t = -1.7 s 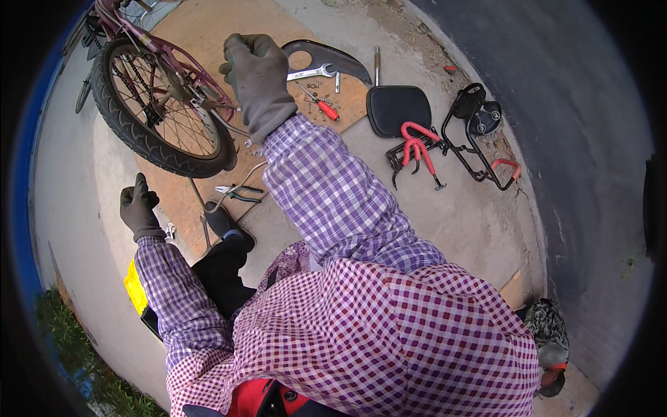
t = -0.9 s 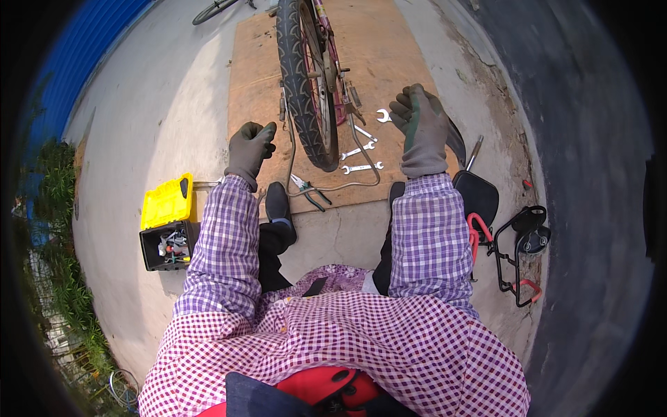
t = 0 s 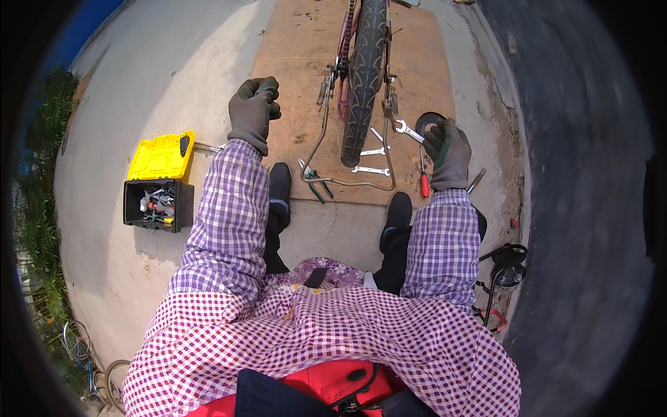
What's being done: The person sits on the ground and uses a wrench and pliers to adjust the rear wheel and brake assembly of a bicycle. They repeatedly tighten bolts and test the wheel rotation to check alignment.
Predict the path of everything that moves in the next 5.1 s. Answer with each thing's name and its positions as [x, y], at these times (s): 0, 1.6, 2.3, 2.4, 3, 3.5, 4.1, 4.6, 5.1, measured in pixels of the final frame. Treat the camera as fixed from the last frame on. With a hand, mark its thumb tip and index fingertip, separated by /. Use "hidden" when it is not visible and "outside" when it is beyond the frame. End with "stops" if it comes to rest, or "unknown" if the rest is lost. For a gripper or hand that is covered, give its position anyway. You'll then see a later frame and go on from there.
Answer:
left hand: [272, 84]/[274, 83] [224, 60]/[238, 55] [218, 60]/[229, 53] [218, 59]/[229, 52] [224, 55]/[230, 50] [242, 52]/[245, 45] [237, 57]/[238, 49] [217, 58]/[219, 52] [244, 54]/[240, 65]
right hand: [448, 121]/[442, 121] [430, 115]/[426, 116] [440, 110]/[433, 114] [440, 110]/[433, 113] [450, 108]/[445, 111] [453, 113]/[452, 112] [484, 126]/[483, 123] stops

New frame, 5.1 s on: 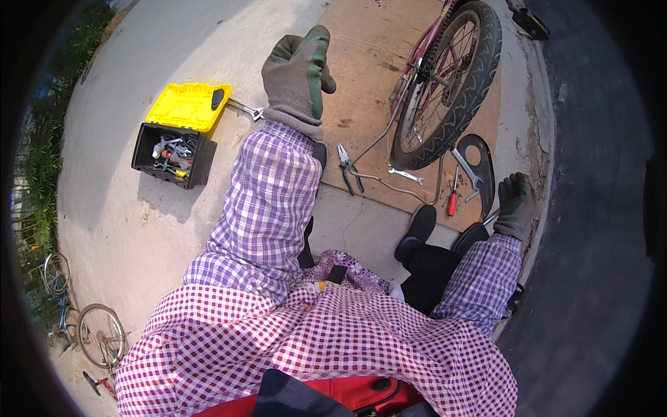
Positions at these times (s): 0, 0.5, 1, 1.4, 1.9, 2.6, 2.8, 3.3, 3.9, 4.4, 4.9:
U-shaped metal kickstand: [390, 188] [390, 188] [390, 188] [391, 197] [376, 202] [359, 206] [356, 205] [354, 203] [357, 202] [358, 210] [355, 218]
left hand: [322, 37]/[313, 48] [378, 45]/[366, 63] [387, 82]/[377, 73] [406, 94]/[385, 59] [377, 83]/[374, 79] [351, 98]/[352, 88] [353, 94]/[354, 90] [346, 89]/[356, 89] [372, 103]/[366, 82] [365, 97]/[358, 74] [373, 105]/[368, 81]
right hand: [525, 177]/[521, 174] [491, 157]/[486, 155] [479, 128]/[476, 126] [466, 122]/[472, 120] [450, 129]/[470, 120] [427, 136]/[459, 118] [428, 138]/[455, 117] [442, 131]/[449, 115] [445, 131]/[441, 128] [415, 132]/[413, 138] [401, 118]/[399, 119]

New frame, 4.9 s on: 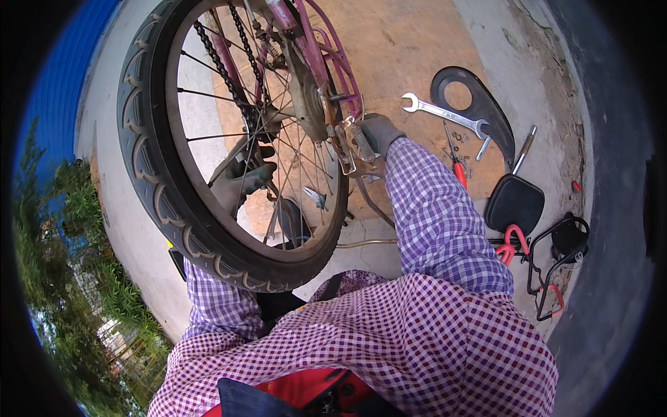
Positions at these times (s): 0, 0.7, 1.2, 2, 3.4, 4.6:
U-shaped metal kickstand: [354, 244] [341, 241] stops
left hand: [263, 174]/[258, 147] [229, 153]/[239, 136] [284, 126]/[287, 120] [289, 118]/[289, 110] [280, 137]/[286, 133] [259, 130]/[267, 120]
right hand: [351, 124]/[352, 125] [356, 118]/[357, 119] [359, 114]/[362, 113] [342, 108]/[339, 99] [365, 113]/[350, 102] [363, 115]/[354, 109]

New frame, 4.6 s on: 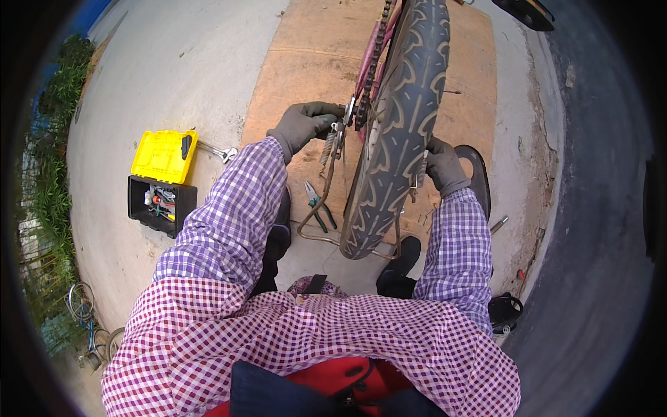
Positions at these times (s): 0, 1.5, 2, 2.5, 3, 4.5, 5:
U-shaped metal kickstand: [342, 245] [342, 245] [342, 245] [342, 245] [342, 245] [367, 203] [371, 202]
left hand: [332, 112]/[336, 107] [299, 103]/[308, 106] [313, 89]/[318, 91] [324, 96]/[325, 96] [321, 76]/[324, 79] [343, 166]/[337, 150] [346, 167]/[340, 152]
right hand: [415, 152]/[409, 142] [415, 145]/[407, 137] [418, 130]/[413, 125] [414, 127]/[410, 124] [456, 126]/[457, 120] [406, 179]/[408, 179] [404, 181]/[407, 182]

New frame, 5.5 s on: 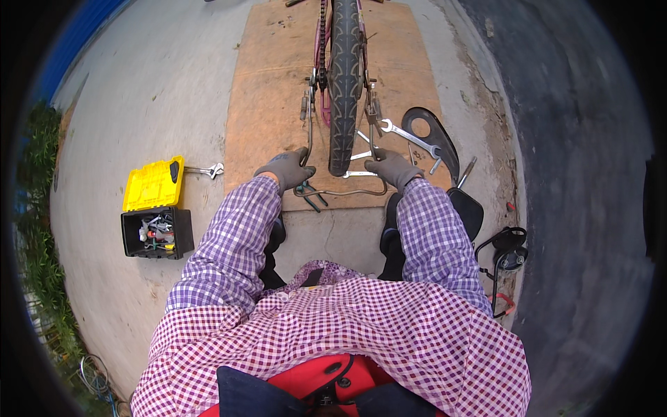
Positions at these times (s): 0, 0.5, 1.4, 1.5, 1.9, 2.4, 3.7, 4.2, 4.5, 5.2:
left hand: [311, 170]/[303, 153] [309, 161]/[300, 148] [313, 151]/[303, 134] [313, 151]/[303, 135] [311, 155]/[300, 139] [276, 105]/[267, 118] [227, 95]/[221, 108] [237, 88]/[234, 96] [238, 88]/[237, 94] [253, 98]/[244, 81]
right hand: [367, 164]/[376, 157] [373, 148]/[381, 135] [361, 133]/[375, 108] [361, 132]/[375, 108] [362, 132]/[372, 114] [374, 121]/[386, 126] [433, 114]/[439, 119] [466, 116]/[470, 119] [496, 132]/[498, 132] [506, 137]/[508, 139]

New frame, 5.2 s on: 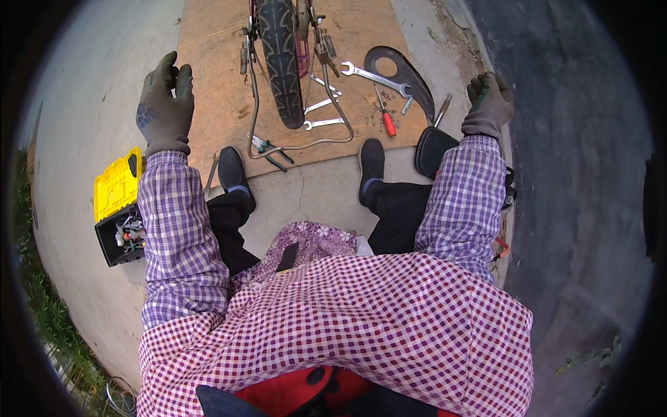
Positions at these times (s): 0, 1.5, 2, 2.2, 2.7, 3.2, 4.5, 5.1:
red-handled screwdriver: [387, 117] [387, 117] [383, 115] [383, 115] [359, 119] [360, 120] [366, 123] [366, 123]
left hand: [186, 69]/[173, 54] [182, 66]/[189, 61] [184, 75]/[190, 81] [189, 76]/[186, 83] [180, 70]/[178, 76] [157, 80]/[162, 70] [152, 89]/[152, 89] [163, 91]/[164, 89]
right hand: [489, 74]/[491, 76] [397, 110]/[403, 109] [384, 128]/[395, 129] [383, 127]/[395, 129] [359, 135]/[368, 137] [363, 135]/[371, 139] [387, 115]/[387, 111] [387, 111]/[390, 110]

